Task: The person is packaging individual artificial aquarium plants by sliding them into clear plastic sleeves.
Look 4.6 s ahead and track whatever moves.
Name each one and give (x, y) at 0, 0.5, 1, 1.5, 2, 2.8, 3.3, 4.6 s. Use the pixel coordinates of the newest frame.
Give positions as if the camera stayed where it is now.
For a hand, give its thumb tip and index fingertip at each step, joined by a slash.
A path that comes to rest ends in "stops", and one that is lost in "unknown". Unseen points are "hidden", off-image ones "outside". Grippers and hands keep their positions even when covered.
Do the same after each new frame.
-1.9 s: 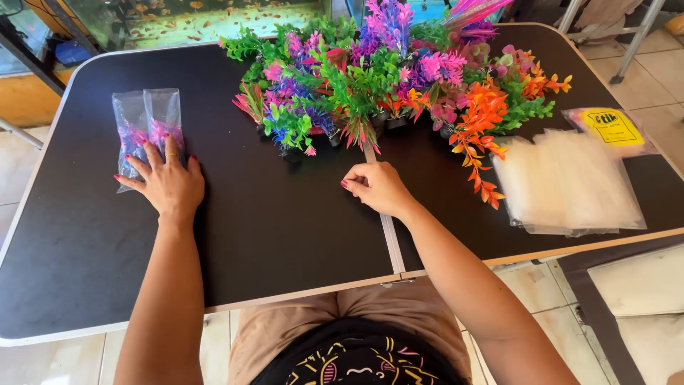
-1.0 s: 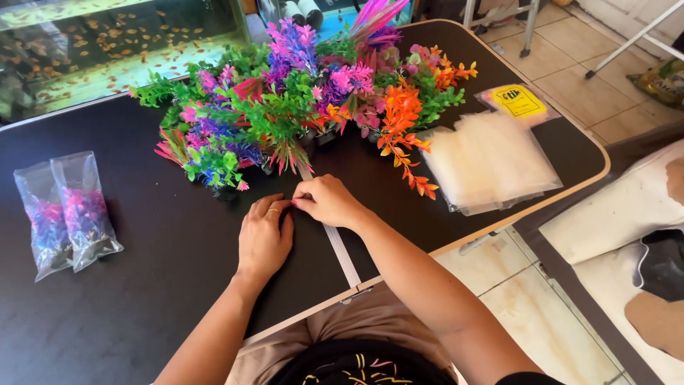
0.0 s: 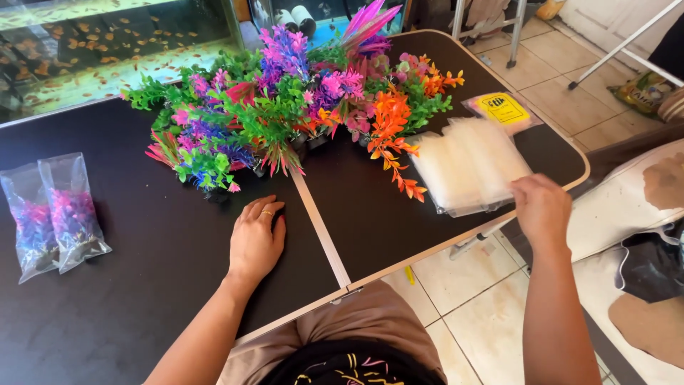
clear plastic sleeve: (500, 160) (506, 157) (511, 144) (528, 131) (329, 189) (268, 185) (262, 233) (274, 238)
left hand: (279, 218)/(281, 205) (280, 218)/(281, 204) (279, 218)/(280, 205) (279, 218)/(281, 205) (285, 221)/(289, 208) (226, 193)/(221, 205) (168, 194)/(187, 183) (249, 200)/(242, 211)
right hand: (519, 189)/(510, 185) (536, 155)/(546, 164) (564, 135)/(548, 135) (586, 113)/(565, 120) (346, 134)/(344, 146) (274, 181)/(279, 124) (262, 211)/(254, 215) (256, 204)/(264, 210)

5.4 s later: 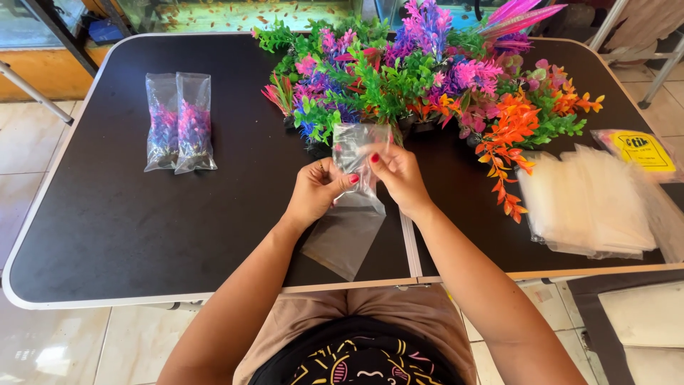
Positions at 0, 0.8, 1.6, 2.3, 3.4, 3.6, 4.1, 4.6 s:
clear plastic sleeve: (353, 203) (353, 195) (346, 182) (356, 170) (362, 197) (354, 211) (363, 243) (370, 225)
left hand: (358, 178)/(343, 184) (365, 190)/(356, 173) (352, 169)/(348, 191) (359, 176)/(353, 193) (358, 175)/(347, 192) (348, 167)/(343, 172) (353, 167)/(354, 170) (344, 166)/(333, 166)
right hand: (368, 150)/(362, 145) (360, 163)/(368, 174) (351, 178)/(361, 144) (375, 143)/(371, 157) (359, 164)/(368, 175) (352, 172)/(358, 190) (358, 163)/(366, 175) (346, 178)/(346, 161)

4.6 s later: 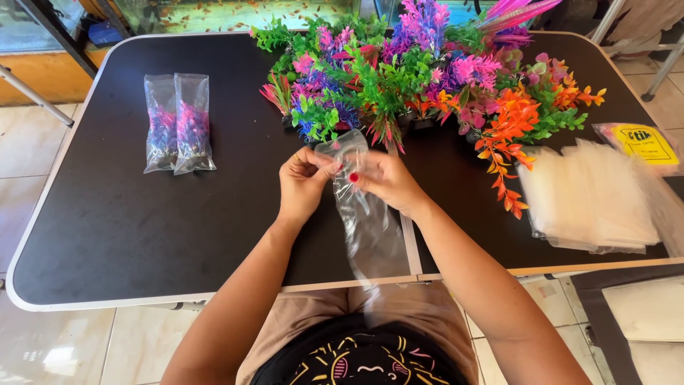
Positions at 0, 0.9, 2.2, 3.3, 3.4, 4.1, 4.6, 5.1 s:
clear plastic sleeve: (369, 222) (363, 186) (353, 120) (359, 194) (357, 202) (354, 211) (343, 222) (341, 226)
orange artificial plant: (510, 132) (510, 132) (510, 132) (510, 132) (510, 132) (514, 118) (479, 76) (346, 117)
left hand: (342, 163)/(332, 163) (344, 163)/(342, 167) (366, 193)/(351, 174) (347, 160)/(346, 164) (336, 155)/(334, 161) (342, 163)/(342, 163) (354, 173)/(358, 174) (352, 171)/(349, 168)
right hand: (345, 175)/(344, 159) (347, 183)/(354, 171) (360, 162)/(362, 175) (359, 163)/(359, 169) (353, 170)/(356, 176) (518, 134)/(520, 114) (498, 106)/(497, 84) (357, 144)/(344, 132)

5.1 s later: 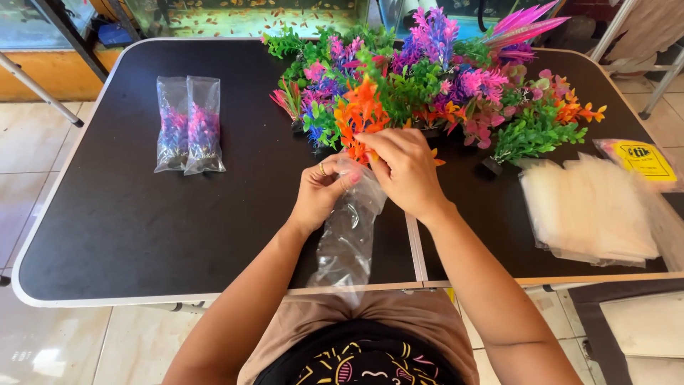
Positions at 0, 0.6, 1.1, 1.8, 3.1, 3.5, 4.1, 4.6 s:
clear plastic sleeve: (348, 230) (358, 229) (354, 228) (349, 239) (340, 259) (341, 262) (339, 261) (350, 260)
orange artificial plant: (363, 123) (378, 134) (397, 127) (443, 123) (402, 143) (389, 145) (378, 141) (368, 138)
left hand: (361, 176)/(358, 174) (364, 172)/(358, 173) (357, 172)/(345, 181) (359, 170)/(357, 175) (369, 184)/(359, 177) (370, 179)/(364, 165) (366, 176)/(356, 157) (356, 165)/(344, 164)
right hand: (368, 150)/(356, 138) (365, 164)/(372, 146) (390, 141)/(395, 130) (421, 139)/(440, 117) (385, 157)/(398, 145) (370, 166)/(384, 155) (372, 162)/(378, 149) (350, 187)/(361, 161)

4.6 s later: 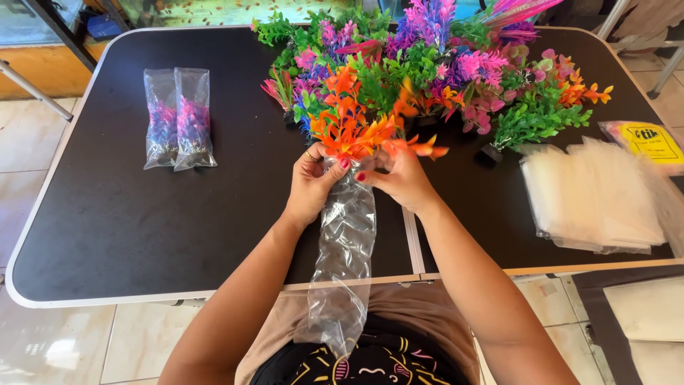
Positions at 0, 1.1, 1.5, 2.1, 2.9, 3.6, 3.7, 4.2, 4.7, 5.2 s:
clear plastic sleeve: (344, 255) (361, 258) (357, 258) (354, 257) (369, 255) (357, 253) (357, 253) (365, 247) (367, 247) (363, 227)
orange artificial plant: (358, 128) (356, 134) (359, 131) (352, 131) (359, 136) (354, 148) (354, 148) (356, 150) (355, 161) (372, 141)
left hand: (348, 156)/(336, 156) (356, 167)/(337, 166) (349, 158)/(332, 164) (337, 149)/(326, 164) (335, 152)/(328, 156) (331, 150)/(337, 155) (331, 151)/(337, 156) (332, 150)/(337, 154) (332, 147)/(337, 152) (346, 163)/(351, 151)
right hand: (343, 179)/(354, 152) (363, 149)/(362, 170) (362, 149)/(364, 171) (350, 169)/(362, 167) (359, 157)/(365, 163) (348, 179)/(359, 161) (346, 178)/(356, 157) (350, 170)/(359, 172) (351, 162)/(362, 173) (369, 143)/(376, 155)

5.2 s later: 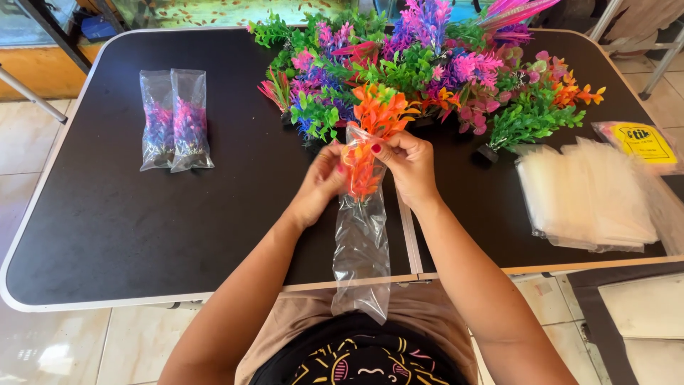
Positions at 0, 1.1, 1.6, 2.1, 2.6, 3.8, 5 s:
clear plastic sleeve: (361, 227) (357, 224) (367, 232) (368, 235) (368, 238) (345, 245) (345, 244)
orange artificial plant: (370, 141) (367, 162) (363, 171) (360, 169) (358, 179) (350, 192) (349, 209)
left hand: (344, 163)/(349, 151) (367, 179)/(365, 160) (349, 163)/(351, 170) (352, 163)/(352, 152) (340, 159)/(336, 163) (334, 153)/(333, 155) (338, 154)/(332, 147)
right hand: (366, 142)/(373, 155) (382, 134)/(381, 139) (381, 137)/(378, 144) (373, 140)/(371, 148) (371, 142)/(372, 151) (360, 150)/(375, 158) (357, 158)/(375, 165)

